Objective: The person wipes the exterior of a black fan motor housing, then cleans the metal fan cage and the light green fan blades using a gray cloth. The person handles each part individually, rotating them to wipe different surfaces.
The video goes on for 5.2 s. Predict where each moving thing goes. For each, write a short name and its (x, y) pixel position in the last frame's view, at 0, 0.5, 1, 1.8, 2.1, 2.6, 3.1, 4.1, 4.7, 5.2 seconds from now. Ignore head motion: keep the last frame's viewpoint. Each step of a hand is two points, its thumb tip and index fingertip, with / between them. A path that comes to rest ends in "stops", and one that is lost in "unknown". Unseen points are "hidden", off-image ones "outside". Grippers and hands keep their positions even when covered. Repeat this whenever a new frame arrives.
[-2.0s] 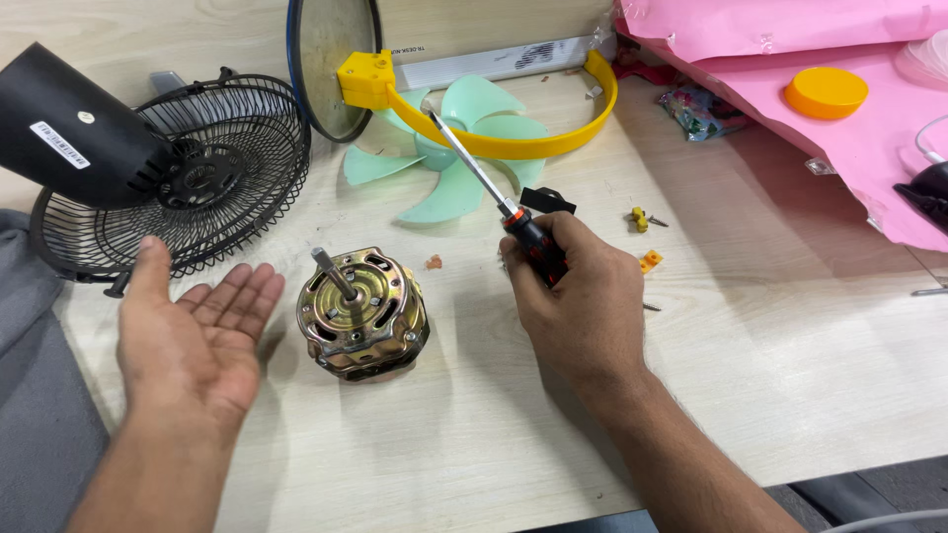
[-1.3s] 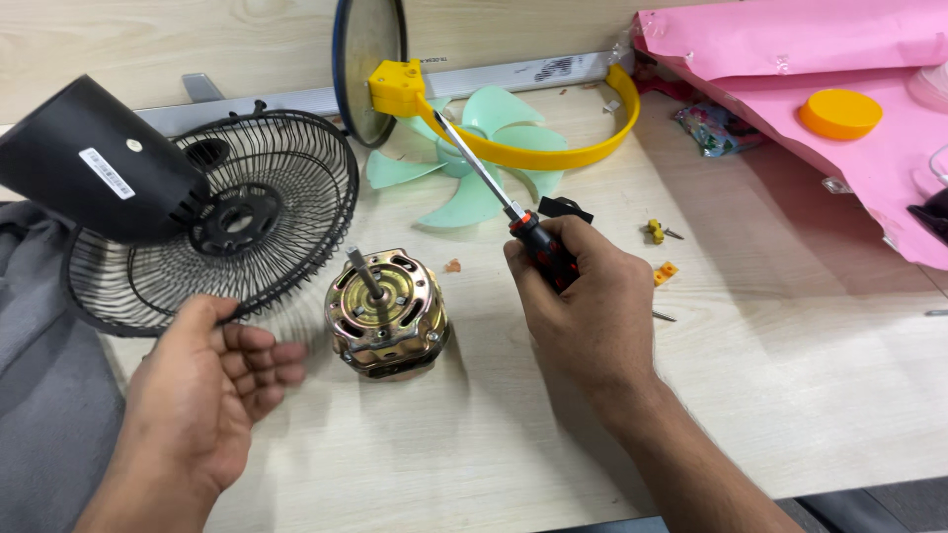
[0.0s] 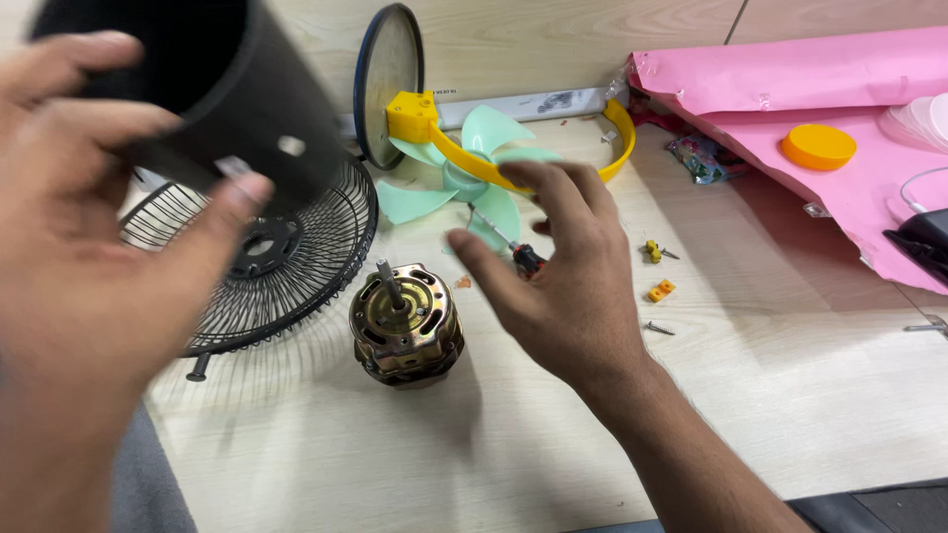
black fan motor housing: (200, 101) (164, 237) (263, 287) (465, 403) (607, 376) (541, 441) (569, 342) (513, 308) (608, 290) (569, 271)
gray cloth: (145, 481) (145, 481) (26, 422) (128, 414) outside outside outside (381, 522) (482, 461) (402, 474)
left hand: (246, 185)/(174, 147) (70, 284)/outside outside unknown
right hand: (456, 246)/(508, 174) (318, 397)/(390, 114) (352, 406)/(455, 133) (470, 511)/(627, 153) outside/(676, 188) outside/(595, 229) (700, 183)/(591, 186) (547, 422)/(520, 277) (630, 305)/(552, 299) (588, 273)/(505, 292)

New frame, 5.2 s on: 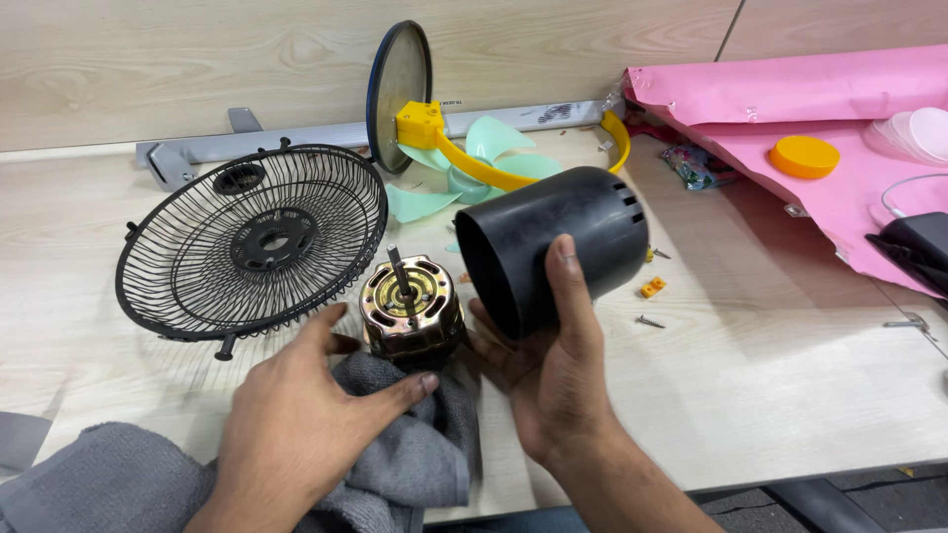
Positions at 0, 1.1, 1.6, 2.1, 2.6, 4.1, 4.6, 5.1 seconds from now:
black fan motor housing: (551, 249) (521, 170) (484, 190) (401, 177) (383, 236) (434, 252) (400, 313) (397, 266)
gray cloth: (397, 444) (372, 413) (435, 392) (462, 383) (447, 248) (491, 375) (484, 367) (479, 371)
brass-colored metal fan motor: (410, 308) (416, 222) hidden hidden hidden hidden (445, 168) (445, 168)
left hand: (435, 376)/(344, 302) (431, 269)/(399, 259) (394, 209)/(458, 220) (316, 167)/(362, 171) (418, 262)/(448, 267) (355, 279)/(417, 307) (443, 335)/(380, 224) (429, 355)/(376, 165)
right hand: (568, 252)/(494, 276) (520, 167)/(490, 171) (482, 245)/(474, 230) (500, 341)/(472, 327) (414, 296)/(444, 228) (483, 242)/(467, 213) (497, 177)/(434, 211) (474, 197)/(437, 211)

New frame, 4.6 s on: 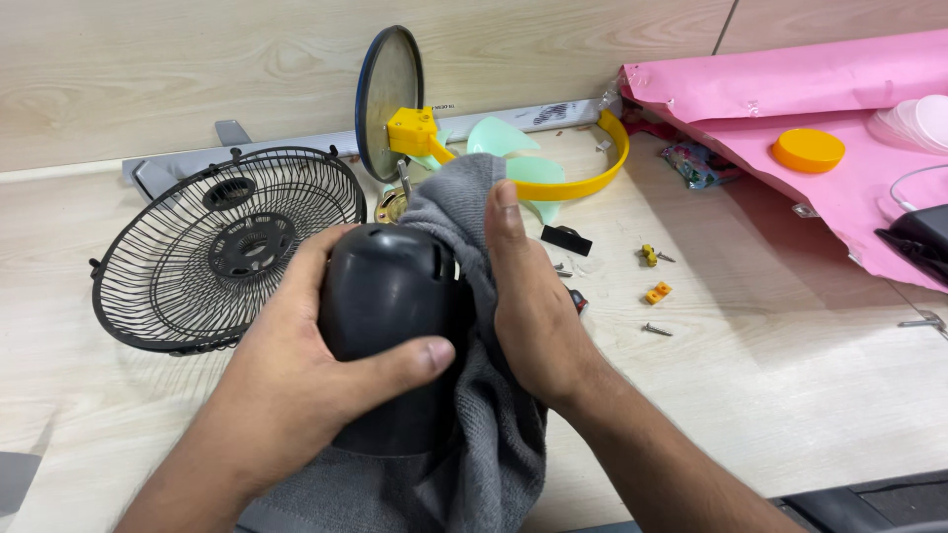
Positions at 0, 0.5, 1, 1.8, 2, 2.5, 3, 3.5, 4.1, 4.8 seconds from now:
black fan motor housing: (391, 333) (382, 289) (364, 290) (361, 282) (292, 252) (338, 306) (411, 266) (389, 305) (353, 314) (378, 267)
gray cloth: (481, 385) (476, 389) (427, 238) (461, 223) (378, 256) (385, 231) (481, 403) (421, 214) (493, 395) (477, 401)
left hand: (435, 355)/(370, 241) (420, 379)/(355, 184) (413, 373)/(343, 175) (368, 265)/(358, 213) (270, 237)/(320, 212) (374, 287)/(350, 234) (448, 339)/(376, 175) (436, 375)/(391, 217) (381, 359)/(342, 205) (382, 269)/(358, 211)
right hand: (484, 191)/(424, 226) (461, 213)/(425, 227) (435, 265)/(413, 232) (437, 271)/(419, 229) (389, 339)/(386, 277) (373, 310)/(365, 247) (473, 209)/(450, 204) (444, 242)/(409, 247) (487, 223)/(430, 253) (485, 222)/(435, 253)

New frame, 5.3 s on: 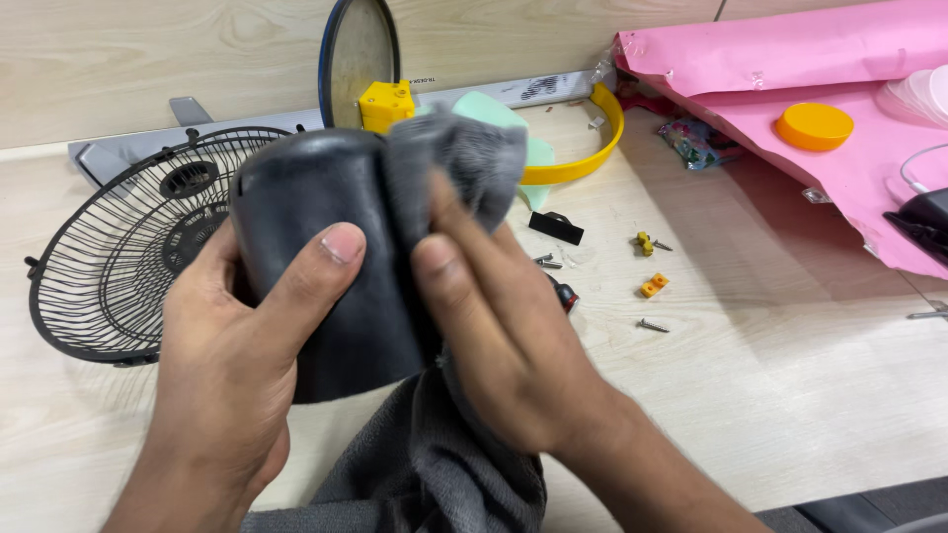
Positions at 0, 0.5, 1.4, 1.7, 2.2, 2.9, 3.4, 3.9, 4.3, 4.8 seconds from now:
black fan motor housing: (333, 264) (371, 212) (321, 274) (327, 268) (274, 222) (270, 162) (276, 169) (422, 138) (337, 172) (326, 176)
gray cloth: (444, 415) (449, 407) (433, 340) (428, 403) (421, 415) (365, 392) (406, 417) (454, 431) (433, 429) (396, 406)
left hand: (340, 237)/(338, 204) (276, 203)/(307, 180) (330, 272)/(360, 260) (337, 278)/(356, 244) (211, 207)/(277, 171) (191, 153)/(338, 163) (205, 227)/(308, 167) (328, 205)/(324, 216) (307, 179)/(364, 185) (278, 202)/(354, 192)
right hand: (437, 248)/(422, 168) (474, 219)/(444, 158) (488, 217)/(404, 185) (415, 241)/(411, 137) (445, 243)/(402, 213) (310, 476)/(292, 374) (344, 463)/(300, 390) (437, 250)/(425, 286) (346, 365)/(330, 350) (360, 445)/(307, 361)

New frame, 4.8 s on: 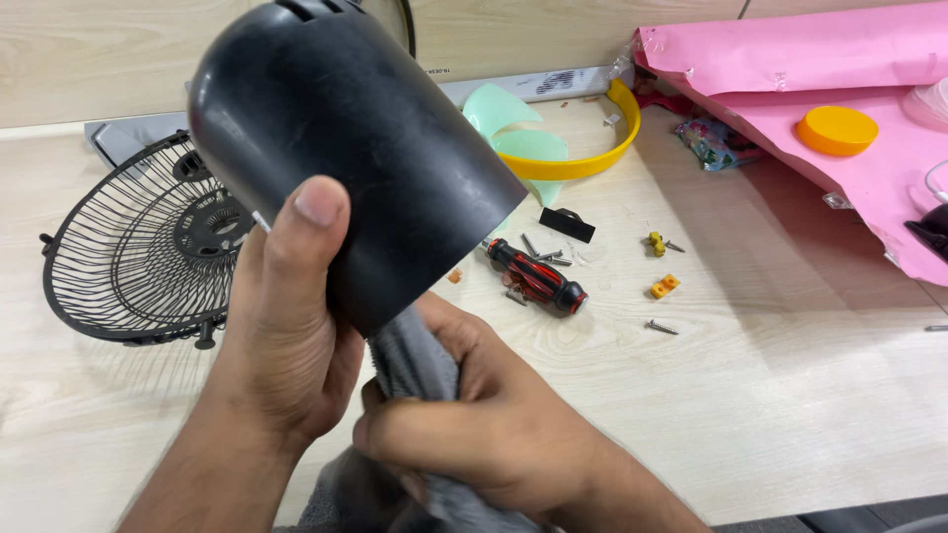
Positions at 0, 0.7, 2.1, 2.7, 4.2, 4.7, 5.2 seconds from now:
black fan motor housing: (355, 160) (410, 121) (316, 172) (447, 202) (375, 201) (458, 258) (382, 215)
gray cloth: (415, 392) (477, 416) (523, 370) (453, 461) (399, 401) (457, 463) (425, 451)
left hand: (311, 181)/(380, 179) (340, 199)/(360, 171) (231, 217)/(330, 142) (275, 207)/(374, 219) (298, 193)/(403, 202) (412, 258)/(456, 264) (334, 213)/(394, 202)
right hand: (379, 429)/(329, 343) (492, 211)/(454, 270) (510, 291)/(421, 297) (412, 317)/(386, 299) (395, 308)/(391, 268) (436, 311)/(429, 286) (409, 325)/(411, 272)

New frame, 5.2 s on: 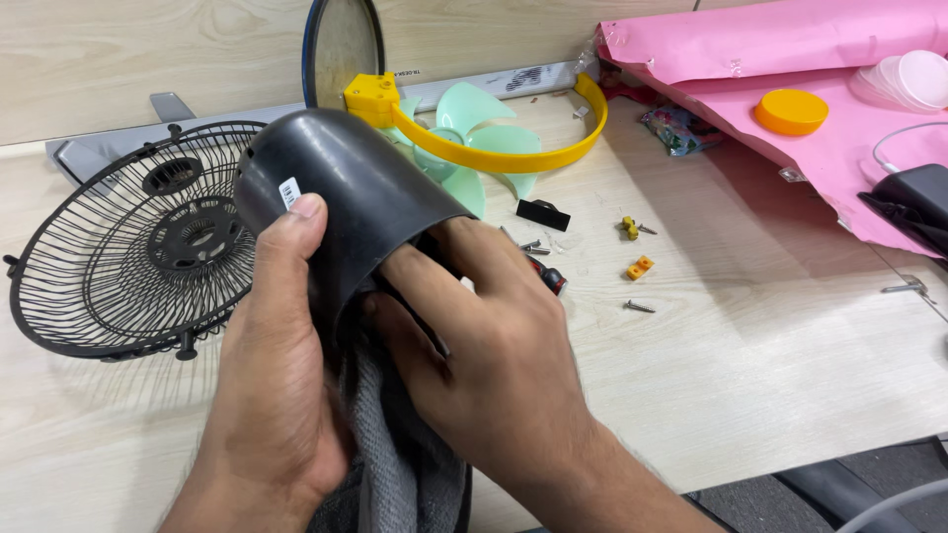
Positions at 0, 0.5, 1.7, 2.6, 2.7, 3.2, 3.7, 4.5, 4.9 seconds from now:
black fan motor housing: (348, 215) (387, 216) (443, 261) (431, 271) (426, 284) (418, 297) (397, 305) stops
gray cloth: (403, 444) (390, 456) (428, 458) (433, 456) (431, 468) (429, 481) (420, 485) (408, 491) (424, 486)
left hand: (297, 214)/(360, 201) (313, 199)/(387, 196) (332, 294)/(391, 252) (299, 243)/(322, 225) (304, 222)/(360, 219) (323, 262)/(393, 246) (291, 234)/(375, 223) (375, 257)/(369, 225) (282, 245)/(383, 228)
right hand: (381, 321)/(379, 269) (380, 359)/(369, 334) (456, 280)/(423, 252) (418, 286)/(398, 266) (398, 298)/(386, 260) (440, 282)/(413, 274) (419, 290)/(380, 285) (348, 361)/(351, 303) (421, 309)/(401, 287)

